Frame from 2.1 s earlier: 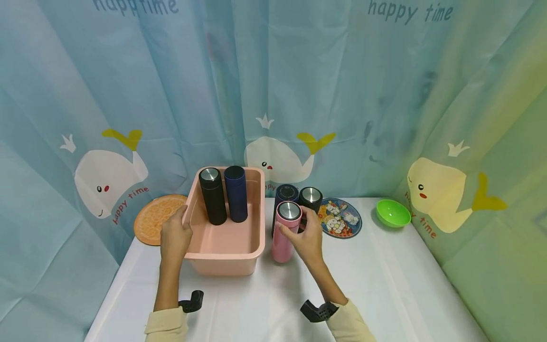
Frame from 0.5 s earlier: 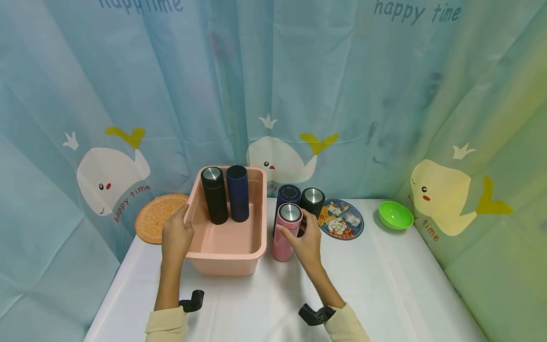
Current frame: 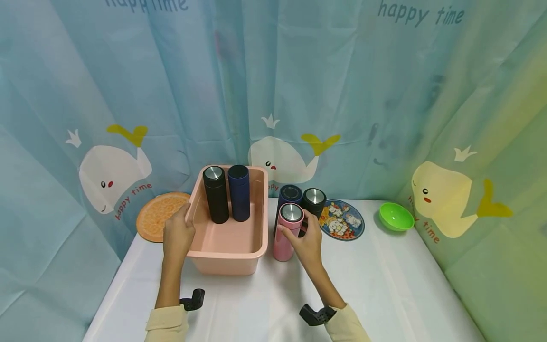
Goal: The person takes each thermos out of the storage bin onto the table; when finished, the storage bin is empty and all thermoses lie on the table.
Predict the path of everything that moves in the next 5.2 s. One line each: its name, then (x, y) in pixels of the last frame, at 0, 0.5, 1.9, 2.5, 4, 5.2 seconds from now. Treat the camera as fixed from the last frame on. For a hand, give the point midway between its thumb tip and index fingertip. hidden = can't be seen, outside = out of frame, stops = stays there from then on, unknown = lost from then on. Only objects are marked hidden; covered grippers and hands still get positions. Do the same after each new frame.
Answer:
right hand: (300, 219) (301, 219) (305, 189) (267, 179) (255, 180) (250, 177)

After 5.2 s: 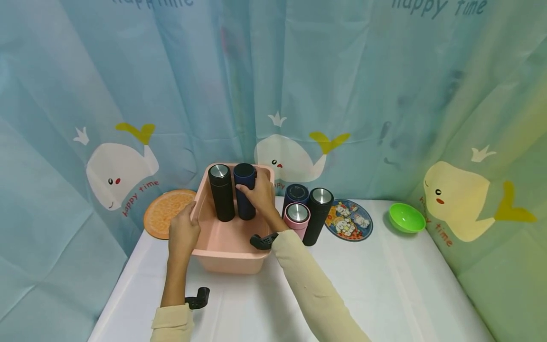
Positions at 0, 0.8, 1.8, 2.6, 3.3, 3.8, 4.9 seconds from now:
navy blue thermos: (245, 192) (245, 192) (246, 193) (244, 199) (241, 209) (240, 209) (273, 207)
right hand: (256, 175) (256, 177) (255, 178) (254, 182) (250, 191) (248, 191) (287, 184)

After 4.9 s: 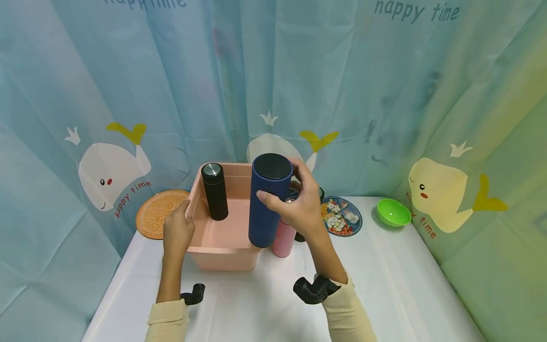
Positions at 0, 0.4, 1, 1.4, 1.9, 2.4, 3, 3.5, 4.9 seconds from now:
navy blue thermos: (267, 200) (287, 211) (311, 227) (312, 230) (312, 231) (310, 231) stops
right hand: (280, 178) (301, 191) (325, 209) (327, 214) (328, 217) (325, 217) (326, 216) (325, 217) (337, 203)

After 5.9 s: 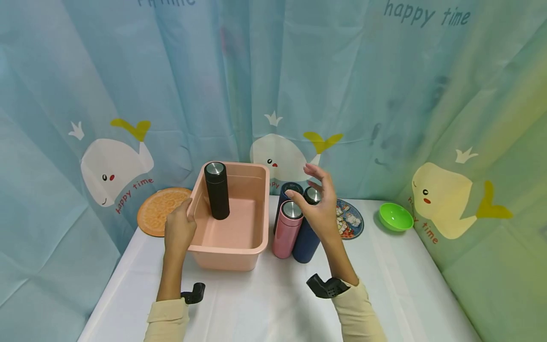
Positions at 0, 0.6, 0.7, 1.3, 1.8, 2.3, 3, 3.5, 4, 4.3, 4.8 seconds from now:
right hand: (308, 180) (264, 192) (259, 194) (246, 197) (242, 188) (237, 180) (229, 174) (226, 176) (227, 177) (227, 179) (231, 179)

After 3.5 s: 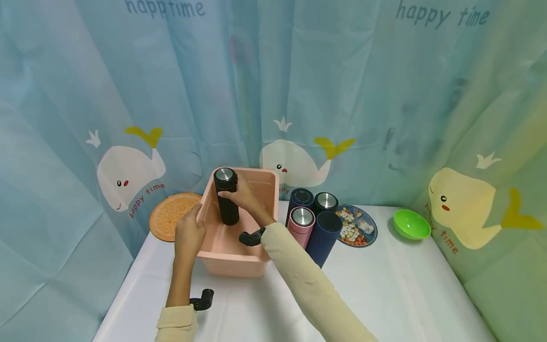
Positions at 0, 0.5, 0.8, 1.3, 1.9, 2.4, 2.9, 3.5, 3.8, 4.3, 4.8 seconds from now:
black thermos with steel lid: (227, 197) (228, 197) (228, 198) (231, 199) (236, 205) (237, 202) (238, 197) (242, 194) (248, 194) (271, 197) (290, 215)
right hand: (236, 181) (237, 182) (237, 184) (240, 185) (244, 188) (245, 185) (247, 180) (252, 177) (259, 174) (284, 178) (307, 196)

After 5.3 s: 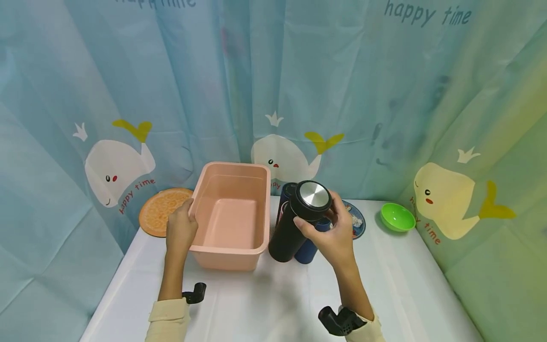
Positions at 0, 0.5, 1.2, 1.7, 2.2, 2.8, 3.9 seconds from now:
black thermos with steel lid: (297, 221) (299, 239) (293, 253) (291, 253) stops
right hand: (317, 205) (316, 225) (307, 240) (305, 240) stops

